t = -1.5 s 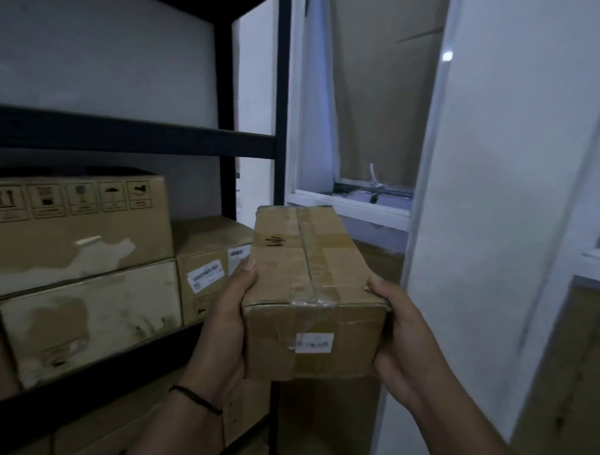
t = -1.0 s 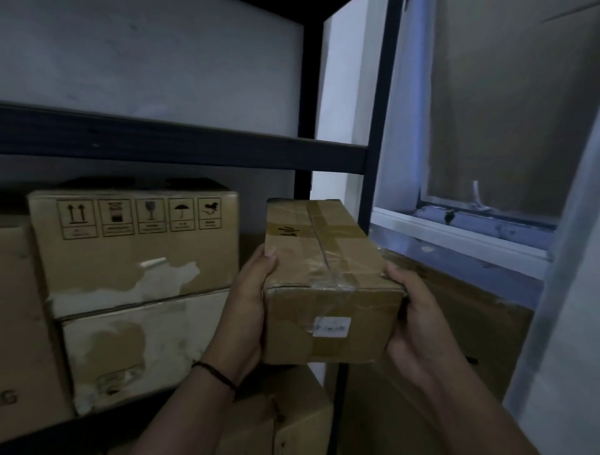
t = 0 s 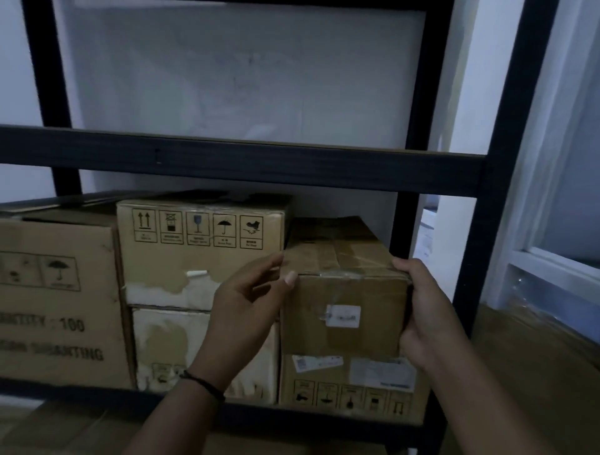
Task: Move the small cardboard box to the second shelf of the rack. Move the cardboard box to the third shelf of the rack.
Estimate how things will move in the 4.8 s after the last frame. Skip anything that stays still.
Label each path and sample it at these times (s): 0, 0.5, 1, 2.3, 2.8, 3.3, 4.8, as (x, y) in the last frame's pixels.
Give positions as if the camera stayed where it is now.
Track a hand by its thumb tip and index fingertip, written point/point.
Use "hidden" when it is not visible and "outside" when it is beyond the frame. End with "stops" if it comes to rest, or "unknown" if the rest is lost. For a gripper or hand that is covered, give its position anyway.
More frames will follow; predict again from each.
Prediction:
small taped cardboard box: (342, 288) (333, 281) (330, 274) hidden hidden hidden hidden
left hand: (292, 279)/(289, 251) (292, 264)/(263, 225) (294, 261)/(247, 207) outside outside outside outside
right hand: (386, 257)/(365, 264) (357, 272)/(377, 233) (355, 261)/(365, 235) outside outside outside outside

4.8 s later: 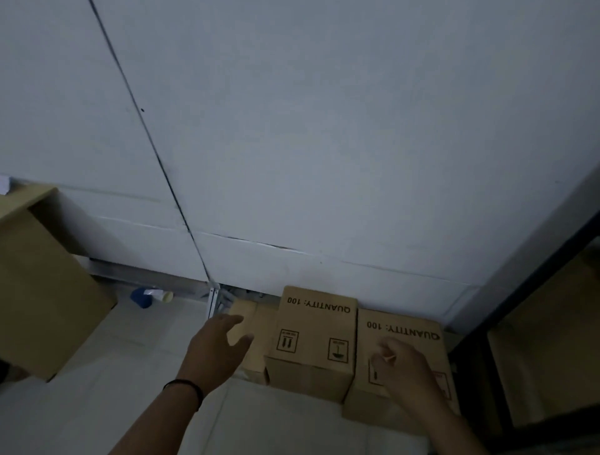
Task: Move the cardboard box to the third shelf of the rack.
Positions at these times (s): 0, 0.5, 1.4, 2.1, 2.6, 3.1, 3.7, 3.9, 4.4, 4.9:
medium cardboard box with torn white label: (253, 333) (253, 333) (253, 333) (253, 333) (242, 346) (233, 360) (229, 363) (230, 363) (226, 343) (222, 325)
left hand: (253, 334)/(242, 315) (177, 342)/(177, 324) (179, 352)/(180, 337) (213, 349)/(210, 336) (219, 356)/(217, 349) (211, 353)/(203, 348) (210, 366)/(208, 354) (210, 361)/(213, 359) (198, 337)/(208, 337) (188, 324)/(199, 317)
right hand: (375, 355)/(383, 355) (258, 374)/(257, 378) (229, 371)/(239, 366) (246, 360)/(255, 346) (249, 364)/(263, 359) (247, 359)/(258, 368) (240, 366)/(248, 367) (243, 362)/(248, 363) (244, 346)/(242, 345) (239, 335)/(237, 329)

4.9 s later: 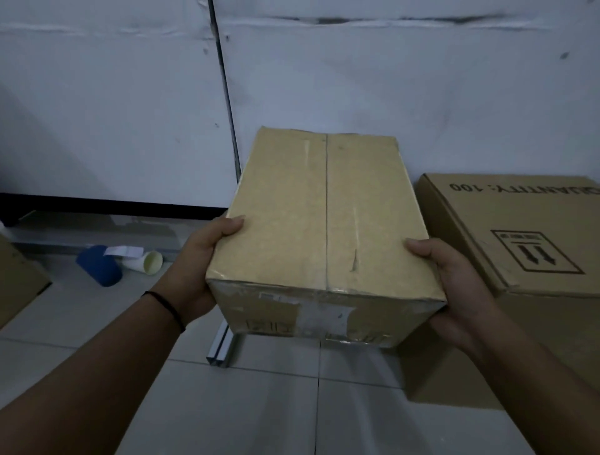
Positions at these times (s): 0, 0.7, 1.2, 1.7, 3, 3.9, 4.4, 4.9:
medium cardboard box with torn white label: (325, 240) (340, 147) hidden hidden hidden hidden hidden hidden
left hand: (243, 224)/(266, 219) outside unknown
right hand: (404, 244)/(384, 236) outside/(478, 4) unknown

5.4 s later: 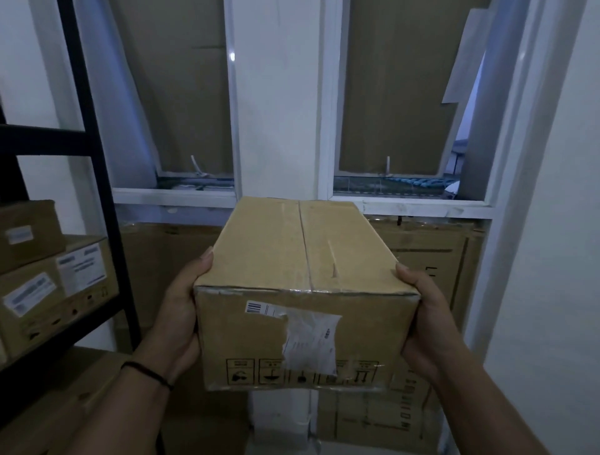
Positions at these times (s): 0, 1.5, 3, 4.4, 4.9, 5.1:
medium cardboard box with torn white label: (305, 295) (209, 166) (130, 110) (97, 52) (82, 41) (91, 50)
left hand: (212, 252)/(244, 247) (133, 117)/(133, 122) (6, 45)/(34, 57) (81, 54)/(7, 18) (55, 54)/(41, 59) (63, 75)/(61, 60)
right hand: (396, 267)/(367, 265) (251, 138)/(234, 141) (204, 104)/(153, 85) (132, 67)/(139, 42) (113, 76)/(131, 47) (114, 85)/(122, 52)

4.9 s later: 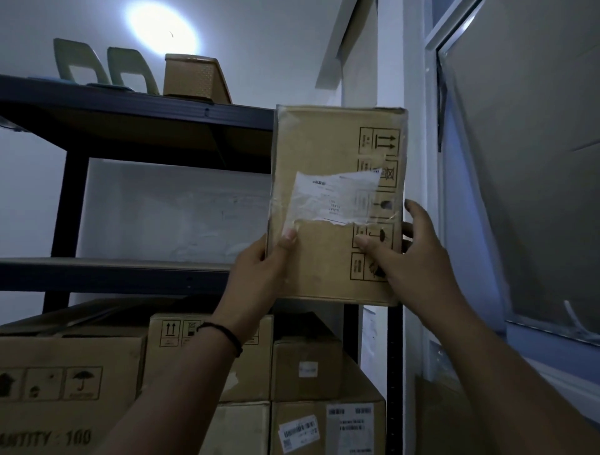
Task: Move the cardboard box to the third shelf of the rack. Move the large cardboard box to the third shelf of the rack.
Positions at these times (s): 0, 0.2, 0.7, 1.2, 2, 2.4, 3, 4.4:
medium cardboard box with torn white label: (337, 205) (349, 210) (356, 208) (354, 215) (353, 220) (355, 220) (355, 220) hidden
left hand: (291, 228)/(300, 231) (309, 242)/(310, 229) (324, 240)/(319, 216) (332, 245)/(324, 227) (331, 254)/(322, 244) (315, 253)/(300, 236) (145, 387)/(140, 365) outside
right hand: (363, 233)/(403, 191) (370, 240)/(393, 200) (384, 246)/(406, 215) (384, 247)/(384, 233) (381, 245)/(385, 238) (382, 252)/(401, 231) (258, 366)/(264, 343) outside

